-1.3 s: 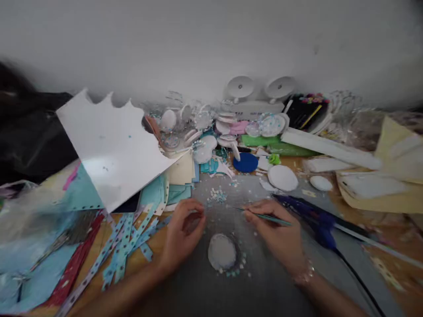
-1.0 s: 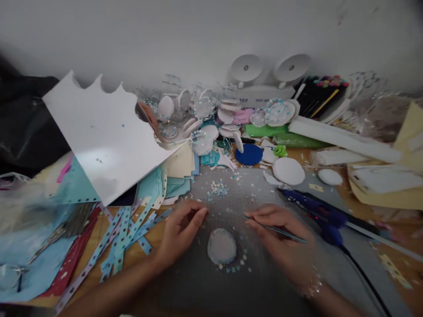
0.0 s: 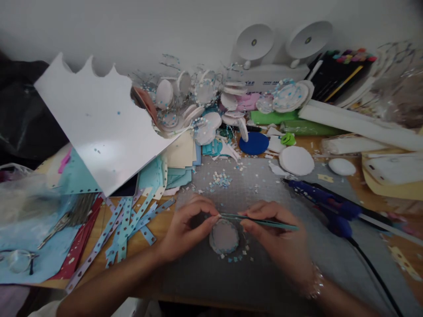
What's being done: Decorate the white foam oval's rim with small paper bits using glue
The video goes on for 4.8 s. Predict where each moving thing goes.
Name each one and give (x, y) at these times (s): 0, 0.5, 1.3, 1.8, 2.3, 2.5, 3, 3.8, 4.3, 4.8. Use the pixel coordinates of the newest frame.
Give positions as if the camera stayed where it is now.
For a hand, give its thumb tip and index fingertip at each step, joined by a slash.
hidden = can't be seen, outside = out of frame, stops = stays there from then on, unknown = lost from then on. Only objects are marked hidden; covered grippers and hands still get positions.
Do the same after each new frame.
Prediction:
teal tweezers: (261, 222) (274, 209) (217, 224) (199, 240) (190, 224) (191, 225) (204, 223) (209, 222) stops
blue hot glue gun: (327, 204) (327, 204) (327, 204) (327, 204) (324, 198) (323, 196) (287, 189) (275, 201) stops
tiny pale blue paper bit: (220, 216) (234, 204) (210, 209) (199, 200) (207, 200) (209, 200) (216, 199) (223, 210) stops
left hand: (216, 217)/(220, 217) (206, 206)/(213, 202) (202, 207)/(214, 228) (205, 206)/(207, 224) (196, 192)/(201, 207) (202, 195)/(205, 209) (212, 207)/(211, 223) (218, 220)/(216, 236) stops
right hand: (244, 221)/(252, 222) (259, 208)/(267, 210) (227, 249)/(215, 255) (268, 261)/(247, 261) unknown

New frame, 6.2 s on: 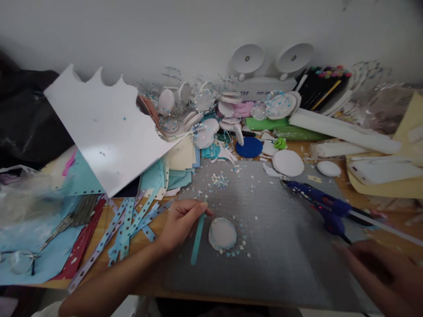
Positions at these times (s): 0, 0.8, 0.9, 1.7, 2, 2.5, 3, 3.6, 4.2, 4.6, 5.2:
teal tweezers: (199, 233) (228, 228) (258, 210) (280, 202) (276, 204) (275, 203) (271, 202) (261, 203) (259, 204) (261, 202) (263, 201)
tiny pale blue paper bit: (206, 200) (213, 197) (216, 198) (241, 210) (238, 213) (238, 213) (238, 215) (239, 218) (240, 222) (239, 217) (239, 218)
left hand: (205, 203)/(212, 217) (206, 205)/(211, 218) (220, 228)/(221, 204) (227, 257)/(226, 208) (227, 259)/(228, 208) (228, 261)/(228, 210) (230, 261)/(230, 209) (230, 262)/(233, 211) (231, 267)/(235, 213) (228, 264)/(231, 211) (227, 268)/(231, 213)

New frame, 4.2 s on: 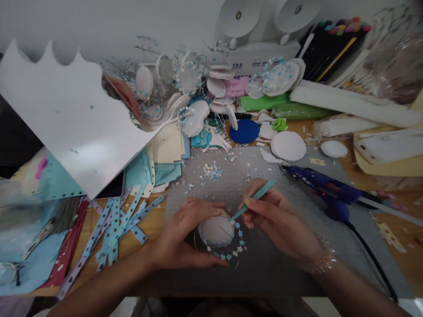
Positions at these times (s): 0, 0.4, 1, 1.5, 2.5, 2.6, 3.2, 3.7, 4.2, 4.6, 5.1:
teal tweezers: (254, 199) (256, 196) (259, 197) (269, 183) (245, 218) (246, 220) (245, 222) (272, 183) (247, 184) (255, 185) (247, 184)
white foam oval with decorated wire rim: (217, 228) (215, 228) (216, 228) (219, 237) (213, 247) stops
left hand: (224, 269)/(226, 212) (221, 266)/(222, 209) (220, 269)/(222, 211) (224, 277)/(229, 215) (206, 225)/(206, 220) (206, 225)/(206, 221) (203, 232)/(203, 232) (185, 193)/(188, 208) (176, 188)/(177, 178) (180, 185)/(185, 190) (178, 187)/(185, 210)
right hand: (248, 200)/(255, 199) (251, 195)/(254, 194) (248, 201)/(254, 199) (259, 186)/(263, 182) (232, 228)/(231, 221) (232, 230)/(229, 223) (238, 226)/(240, 219) (252, 182)/(257, 180) (234, 182)/(238, 186) (240, 182)/(246, 187) (235, 181)/(240, 185)

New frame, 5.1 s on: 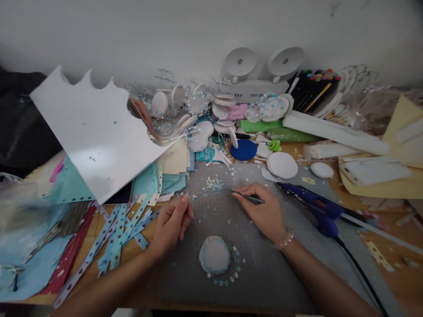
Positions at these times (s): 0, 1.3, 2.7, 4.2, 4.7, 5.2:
teal tweezers: (247, 196) (239, 215) (240, 215) (190, 240) (185, 240) (191, 241)
blue hot glue gun: (316, 205) (316, 205) (316, 205) (316, 205) (314, 205) (308, 179)
tiny whitish paper bit: (187, 195) (210, 215) (211, 217) (192, 199) (201, 201) (206, 204)
left hand: (186, 196)/(190, 218) (210, 217)/(210, 218) (210, 219)/(211, 222) (196, 209)/(196, 227) (199, 210)/(195, 230) (203, 214)/(196, 233)
right hand: (236, 193)/(240, 198) (233, 214)/(246, 217) (234, 214)/(246, 217) (256, 254)/(242, 251) (307, 220)/(318, 217) (285, 189)/(305, 196)

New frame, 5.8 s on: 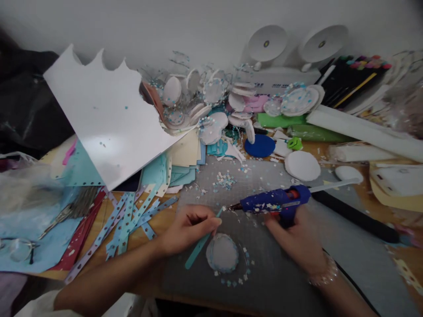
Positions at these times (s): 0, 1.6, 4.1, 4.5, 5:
teal tweezers: (203, 240) (202, 241) (207, 242) (258, 242) (300, 209)
blue hot glue gun: (278, 202) (342, 190) (357, 231) stops
tiny whitish paper bit: (224, 208) (223, 208) (210, 205) (230, 203) (254, 201)
left hand: (224, 220)/(211, 239) (224, 221)/(209, 239) (213, 207)/(208, 229) (218, 218)/(219, 232) (229, 305)/(235, 237)
right hand: (266, 211)/(275, 214) (306, 191)/(300, 183) (214, 234)/(204, 228) (243, 227)/(233, 225) (275, 205)/(278, 204)

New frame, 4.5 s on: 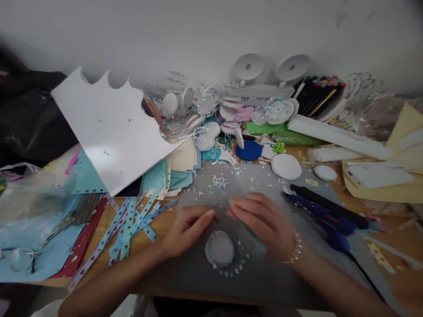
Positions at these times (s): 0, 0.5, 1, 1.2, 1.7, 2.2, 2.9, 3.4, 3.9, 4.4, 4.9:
teal tweezers: (247, 229) (281, 200) (281, 199) (280, 199) (281, 199) (282, 199) (265, 205) (264, 206) (267, 210) (259, 205) (257, 206)
white foam oval with decorated wire rim: (219, 249) (222, 247) (219, 246) (213, 272) (216, 253) (219, 246) (217, 224) stops
tiny whitish paper bit: (224, 201) (244, 198) (243, 200) (242, 200) (243, 199) (243, 200) (235, 218) (232, 219) (233, 217) (232, 219) (232, 221)
left hand: (214, 213)/(216, 227) (227, 291)/(231, 232) (231, 279)/(234, 228) (231, 301)/(240, 226) (224, 231)/(224, 231) (224, 230)/(218, 236) (213, 205)/(210, 218) stops
right hand: (235, 218)/(226, 217) (262, 199)/(264, 199) (263, 198)/(267, 200) (264, 199)/(266, 200) (263, 197)/(267, 199) (264, 199)/(269, 200) (254, 205)/(257, 209) (250, 206)/(254, 211) (251, 210)/(253, 211) (249, 206)/(251, 209) (247, 207)/(250, 210)

